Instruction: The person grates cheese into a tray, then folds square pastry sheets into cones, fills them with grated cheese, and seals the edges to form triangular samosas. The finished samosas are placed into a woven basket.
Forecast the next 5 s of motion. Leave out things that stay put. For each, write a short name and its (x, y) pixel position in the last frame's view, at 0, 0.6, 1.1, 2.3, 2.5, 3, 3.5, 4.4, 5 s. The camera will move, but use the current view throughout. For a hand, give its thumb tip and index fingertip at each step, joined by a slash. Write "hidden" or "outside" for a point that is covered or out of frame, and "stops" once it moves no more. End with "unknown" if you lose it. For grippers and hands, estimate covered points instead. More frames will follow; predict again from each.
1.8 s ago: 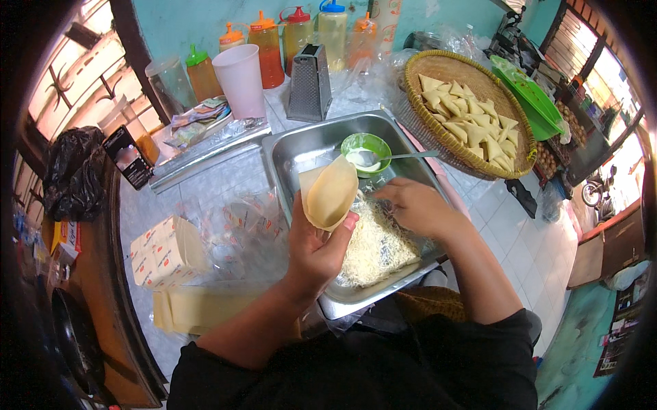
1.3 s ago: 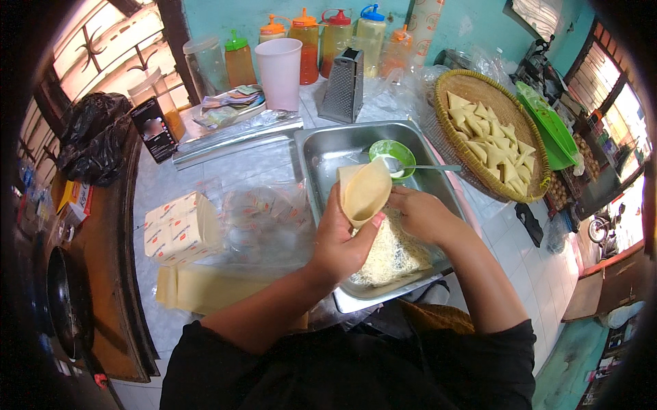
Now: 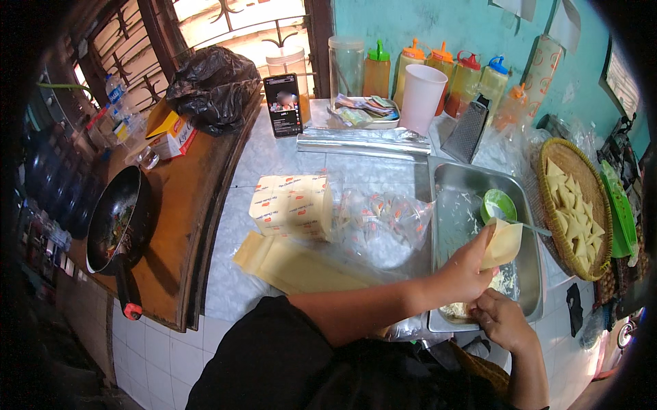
pale yellow pastry wrapper: (502, 244) (500, 244) (500, 269) (489, 257) (492, 256) (490, 266) (491, 270) (490, 268) (487, 258)
left hand: (495, 267)/(494, 223) (493, 270)/(493, 222) (485, 290)/(500, 249) (488, 286)/(493, 251) (487, 287)/(496, 250) (484, 291)/(495, 259) (484, 293)/(496, 264) (493, 275)/(495, 259) (482, 288)/(492, 246)
right hand: (478, 315)/(474, 308) (487, 318)/(484, 312) (497, 317)/(491, 313) (520, 284)/(516, 273) (483, 300)/(479, 288) (476, 314)/(470, 308) (537, 277)/(533, 269) (532, 273)/(530, 272) (479, 313)/(473, 314)

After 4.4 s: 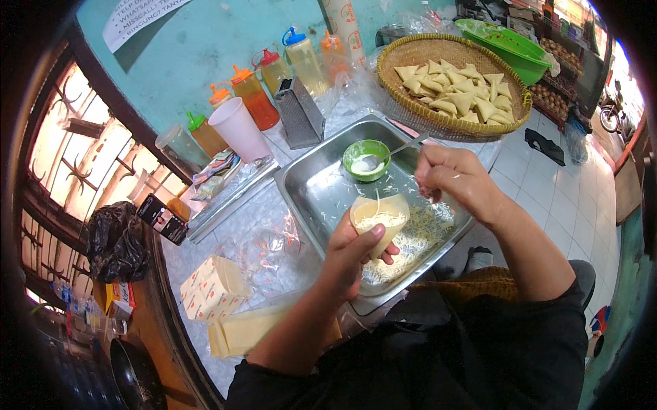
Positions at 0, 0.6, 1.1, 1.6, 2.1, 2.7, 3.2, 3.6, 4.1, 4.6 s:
pale yellow pastry wrapper: (379, 220) (371, 214) (385, 228) (388, 227) (387, 226) (387, 207) (394, 217) (395, 230) stops
left hand: (383, 227)/(382, 208) (386, 243)/(371, 199) (397, 250)/(389, 207) (402, 248)/(401, 211) (405, 235)/(408, 206) (392, 224)/(390, 202) (401, 239)/(397, 208) (409, 254)/(403, 215) (411, 250)/(413, 233) (406, 244)/(414, 228)
right hand: (421, 193)/(422, 192) (418, 256)/(414, 260) (412, 215)/(394, 209) (411, 218)/(394, 210) (418, 218)/(399, 197) (420, 257)/(416, 249) (441, 235)/(432, 232) (424, 224)/(413, 221) (423, 228)/(406, 220) (415, 240)/(398, 222)

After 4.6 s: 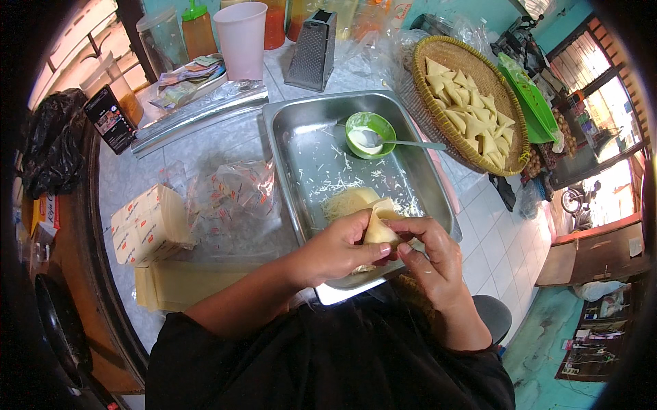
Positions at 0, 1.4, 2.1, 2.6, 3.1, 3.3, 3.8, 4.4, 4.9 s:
pale yellow pastry wrapper: (382, 227) (405, 244) (411, 257) (408, 252) (409, 251) (413, 232) (380, 243) (366, 220) (367, 228)
left hand: (390, 246)/(397, 230) (401, 254)/(407, 244) (385, 232)/(407, 239) (369, 208)/(403, 221) (371, 204)/(398, 215) (373, 210)/(390, 218) (381, 236)/(392, 238) (350, 202)/(358, 202) (346, 207)/(364, 210)
right hand: (403, 247)/(394, 224) (407, 259)/(399, 217) (406, 264)/(391, 236) (386, 269)/(376, 236) (393, 260)/(385, 226) (404, 250)/(399, 220) (379, 255)/(364, 248) (415, 230)/(416, 219) (385, 262)/(383, 232)

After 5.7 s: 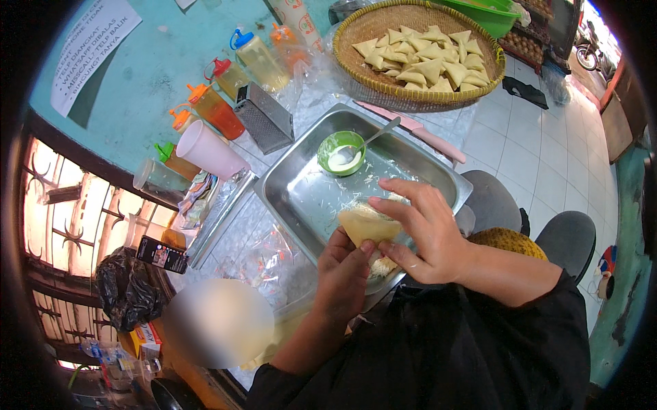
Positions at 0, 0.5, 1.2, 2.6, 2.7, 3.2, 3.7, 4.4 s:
pale yellow pastry wrapper: (368, 225) (347, 227) (375, 242) (315, 205) (314, 204) (316, 208) (321, 212) (323, 214)
metal spoon: (369, 140) (369, 140) (369, 140) (363, 145) (365, 145) (381, 159) (377, 157) (377, 136)
left hand: (367, 244)/(366, 215) (349, 242)/(350, 215) (369, 256)/(370, 229) (307, 206)/(312, 191) (307, 206)/(312, 191) (306, 206)/(314, 188) (314, 211)/(324, 192) (316, 214)/(328, 194)
right hand: (388, 248)/(374, 207) (385, 262)/(374, 220) (384, 266)/(363, 229) (382, 125)/(372, 136) (380, 123)/(373, 132) (427, 131)/(412, 143) (420, 147)/(408, 156) (396, 135)/(389, 134)

